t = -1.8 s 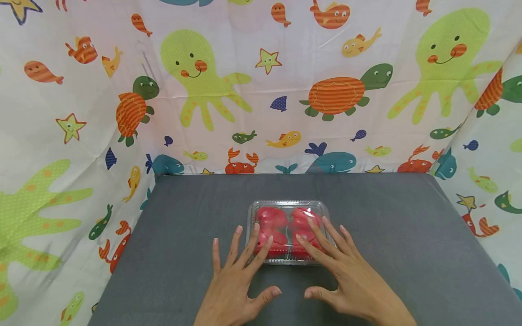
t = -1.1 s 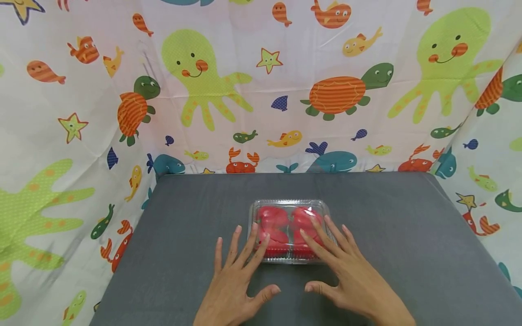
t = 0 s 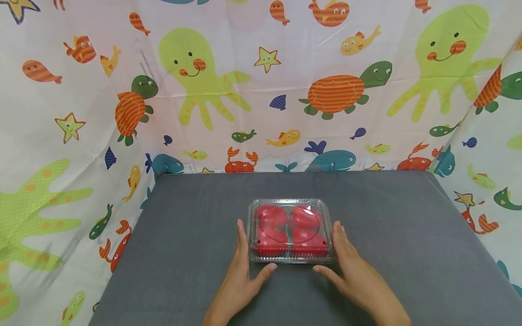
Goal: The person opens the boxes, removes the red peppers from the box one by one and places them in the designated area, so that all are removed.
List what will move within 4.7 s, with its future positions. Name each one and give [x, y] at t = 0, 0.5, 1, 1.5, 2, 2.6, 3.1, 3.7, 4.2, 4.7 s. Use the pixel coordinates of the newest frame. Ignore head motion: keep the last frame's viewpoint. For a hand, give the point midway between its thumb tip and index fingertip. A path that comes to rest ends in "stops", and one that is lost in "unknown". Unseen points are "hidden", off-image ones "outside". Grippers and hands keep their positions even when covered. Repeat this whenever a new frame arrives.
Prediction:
right hand: [325, 244] [326, 244] [325, 245] [326, 246] [327, 249] [327, 251] [331, 252] [337, 256] [337, 243] [336, 224]

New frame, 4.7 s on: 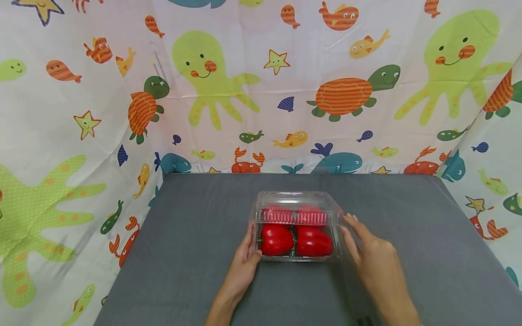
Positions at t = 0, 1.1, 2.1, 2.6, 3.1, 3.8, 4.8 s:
clear plastic clamshell box: [297, 229] [296, 225] [296, 221] [296, 218] [296, 217] stops
right hand: [343, 225] [344, 195] [340, 184] [336, 181] [333, 181] [329, 184] [327, 185]

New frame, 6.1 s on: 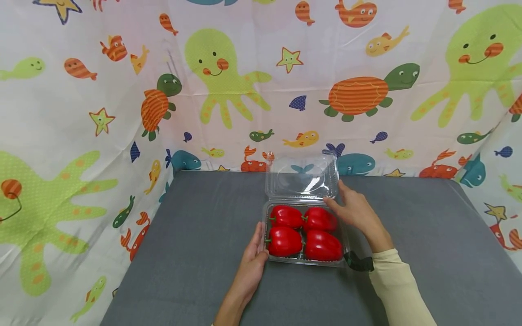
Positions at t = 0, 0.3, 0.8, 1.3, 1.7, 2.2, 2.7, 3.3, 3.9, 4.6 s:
right hand: [333, 190] [333, 192] [331, 196] [329, 200] [318, 227] [316, 239] [316, 241] [319, 241] [319, 244] [319, 246]

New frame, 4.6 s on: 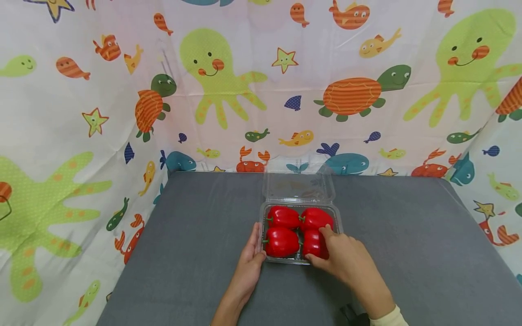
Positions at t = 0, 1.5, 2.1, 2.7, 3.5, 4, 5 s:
red bell pepper: [319, 244] [317, 242] [317, 239] [319, 235] [329, 222] [339, 212] [355, 203]
right hand: [316, 245] [317, 245] [318, 243] [319, 236] [328, 223] [340, 213] [356, 204]

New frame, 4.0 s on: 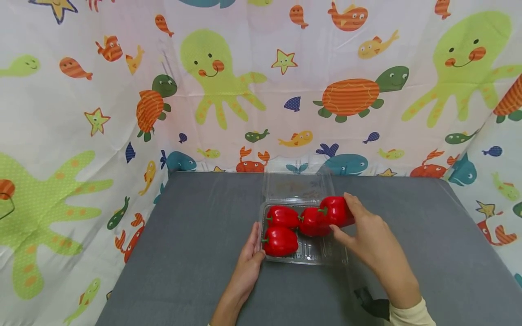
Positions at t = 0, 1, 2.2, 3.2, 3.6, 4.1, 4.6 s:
red bell pepper: [338, 211] [354, 202] [361, 203] stops
right hand: [338, 212] [354, 204] stops

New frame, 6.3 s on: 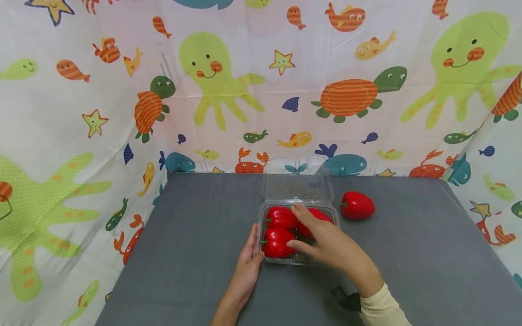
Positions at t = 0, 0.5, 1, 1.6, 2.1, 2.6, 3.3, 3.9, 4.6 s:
right hand: [293, 226] [280, 237] [279, 239] [278, 240] [278, 239] [277, 240] [279, 241] stops

